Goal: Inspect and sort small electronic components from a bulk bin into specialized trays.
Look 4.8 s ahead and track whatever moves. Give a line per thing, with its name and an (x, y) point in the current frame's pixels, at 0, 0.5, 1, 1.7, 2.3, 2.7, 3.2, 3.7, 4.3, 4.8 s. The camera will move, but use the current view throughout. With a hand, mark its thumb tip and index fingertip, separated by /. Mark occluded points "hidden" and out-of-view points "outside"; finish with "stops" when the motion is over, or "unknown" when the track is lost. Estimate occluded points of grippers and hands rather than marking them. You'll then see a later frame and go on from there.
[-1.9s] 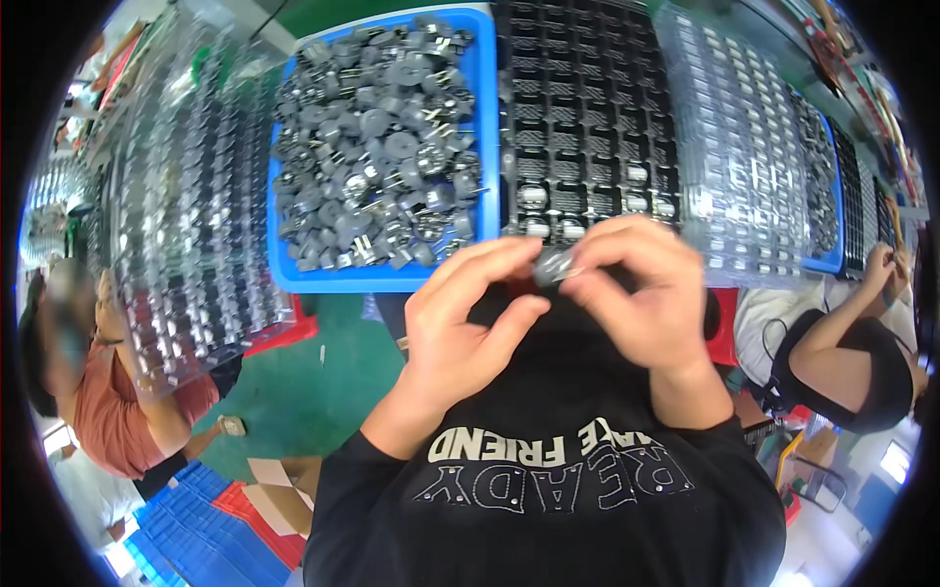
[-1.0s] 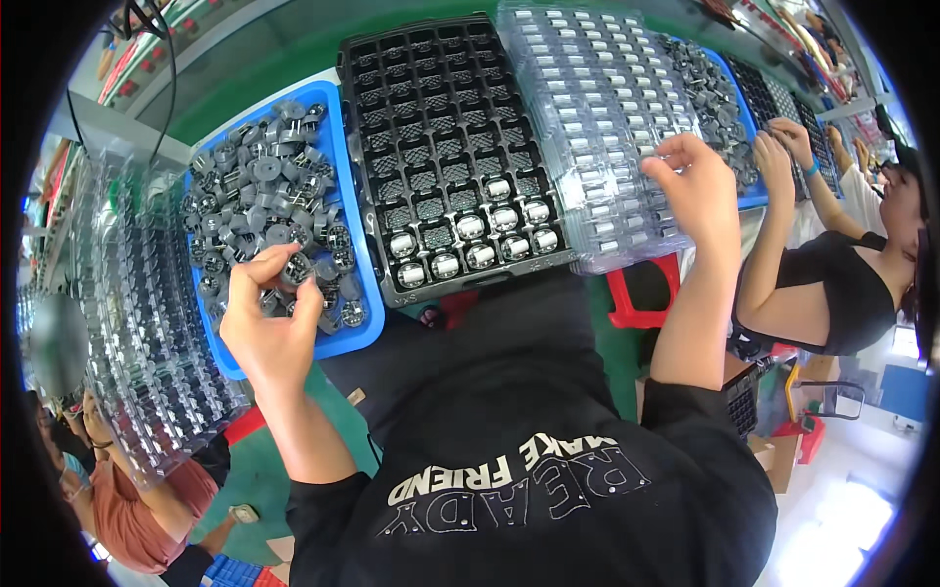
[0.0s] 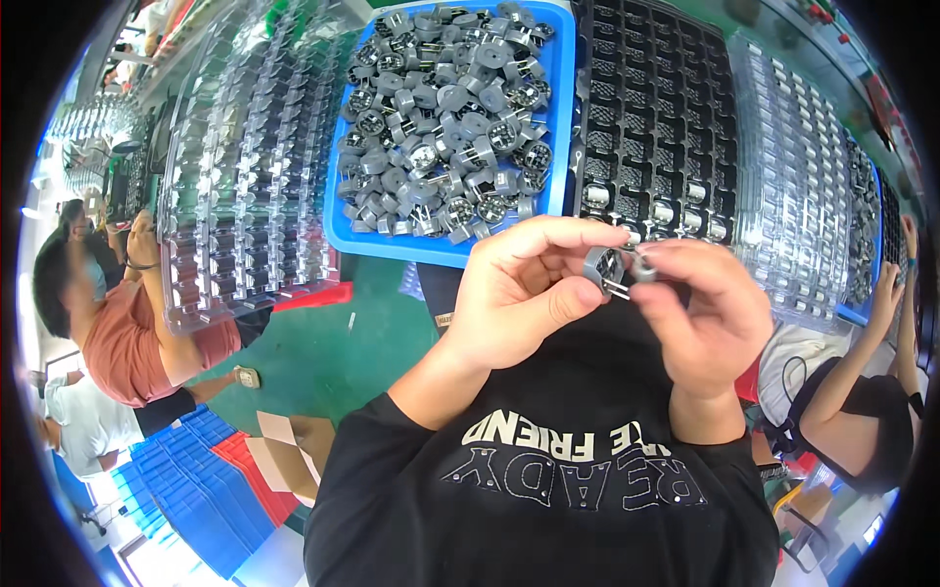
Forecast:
grey round pronged component: (605, 270) (597, 282) (591, 289) (587, 293) (677, 189) (669, 182) stops
grey round pronged component: hidden hidden hidden hidden hidden hidden (526, 162) (591, 214) (620, 256) (600, 263)
right hand: (641, 284)/(659, 255) (596, 309)/(616, 266) (593, 315)/(611, 276) (586, 316)/(603, 280) (696, 193)/(699, 190) (717, 199)/(725, 166) (814, 229)/(821, 234) (820, 223)/(818, 208) (616, 291)/(642, 244) (605, 288)/(626, 250)

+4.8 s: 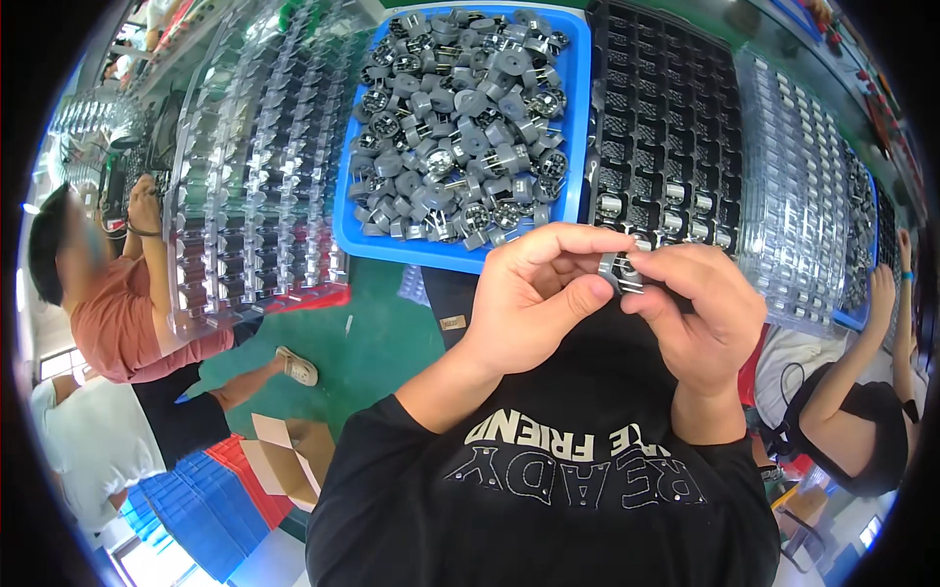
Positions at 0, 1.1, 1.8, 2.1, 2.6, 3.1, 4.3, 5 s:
grey round pronged component: (618, 271) (624, 287) (737, 213) (728, 208) stops
grey round pronged component: hidden hidden hidden (471, 156) (521, 196) (660, 250) (636, 263) (730, 180)
left hand: (607, 289)/(617, 243) (607, 312)/(616, 263) (512, 174)/(508, 138) (475, 172)/(474, 133) (490, 182)/(514, 156) (624, 214)/(651, 223) (636, 278)/(609, 230) (493, 164)/(475, 131)
right hand: (619, 295)/(642, 260) (622, 313)/(641, 287) (737, 217)/(739, 214) (784, 217)/(793, 203) (813, 223)/(813, 217) (762, 262)/(768, 241) (646, 284)/(665, 275) (738, 187)/(736, 175)

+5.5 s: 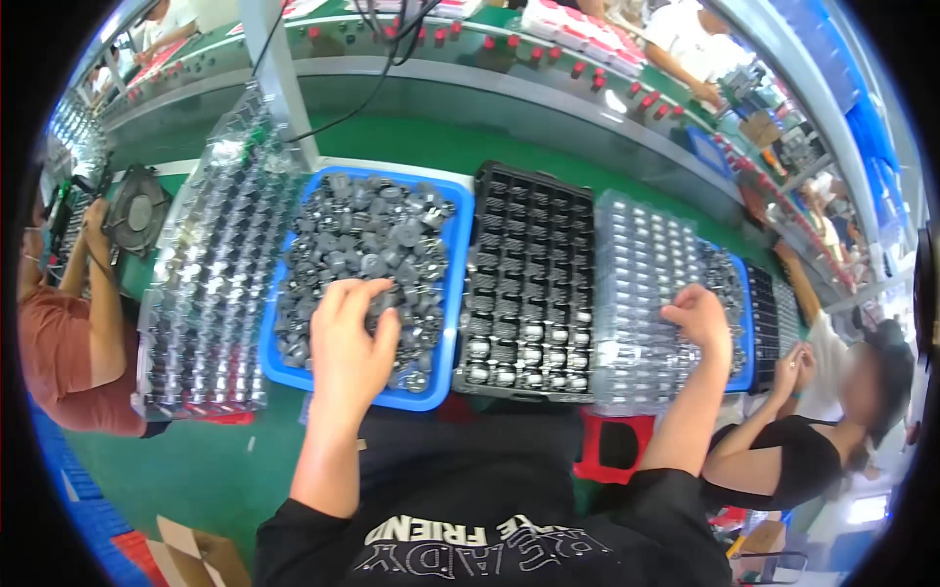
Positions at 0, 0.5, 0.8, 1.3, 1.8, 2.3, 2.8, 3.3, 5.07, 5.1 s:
grey round pronged component: (380, 304) (381, 305) (429, 334) (454, 369) (460, 364) (513, 323) stops
grey round pronged component: hidden hidden hidden hidden hidden hidden (342, 307) (426, 324) (511, 347) (510, 346)
left hand: (386, 314)/(384, 284) (387, 322)/(380, 285) (421, 343)/(427, 296) (450, 379)/(455, 333) (462, 379)/(459, 337) (398, 338)/(394, 306) (357, 309)/(361, 287) (417, 340)/(429, 287) (411, 372)/(395, 327) (405, 364)/(389, 321)
right hand: (665, 314)/(678, 311) (676, 319)/(676, 305) (610, 333)/(612, 316) (465, 384)/(472, 356) (475, 375)/(488, 366) (522, 327)/(525, 322) (657, 290)/(671, 290) (673, 299)/(673, 295) (526, 357)/(527, 351) (526, 354)/(527, 348)

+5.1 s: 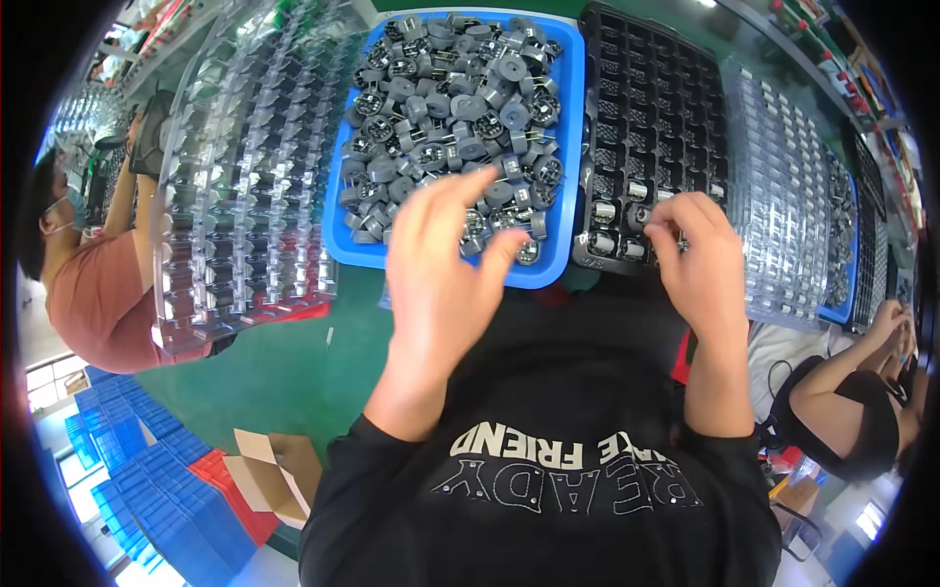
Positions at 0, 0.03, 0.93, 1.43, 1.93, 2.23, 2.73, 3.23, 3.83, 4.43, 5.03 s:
grey round pronged component: hidden hidden (417, 180) (468, 159) (554, 210) (628, 247) (606, 258) (578, 268) (608, 179) stops
grey round pronged component: hidden hidden hidden hidden hidden hidden hidden hidden hidden (397, 175) (557, 220)
left hand: (519, 243)/(498, 183) (511, 233)/(490, 176) (431, 170)/(436, 157) (444, 172)/(457, 121) (547, 224)/(547, 160) (607, 266)/(603, 199) (592, 276)/(589, 214) (577, 291)/(572, 238) (438, 207)/(432, 186) (404, 183)/(392, 153) (540, 238)/(551, 181)
right hand: (658, 232)/(662, 224) (658, 229)/(661, 221) (789, 167)/(799, 173) (793, 170)/(794, 168) (794, 184)/(794, 163) (634, 266)/(659, 228) (609, 278)/(630, 245) (586, 288)/(604, 256) (618, 191)/(615, 185) (785, 181)/(796, 188) (801, 174)/(799, 165)

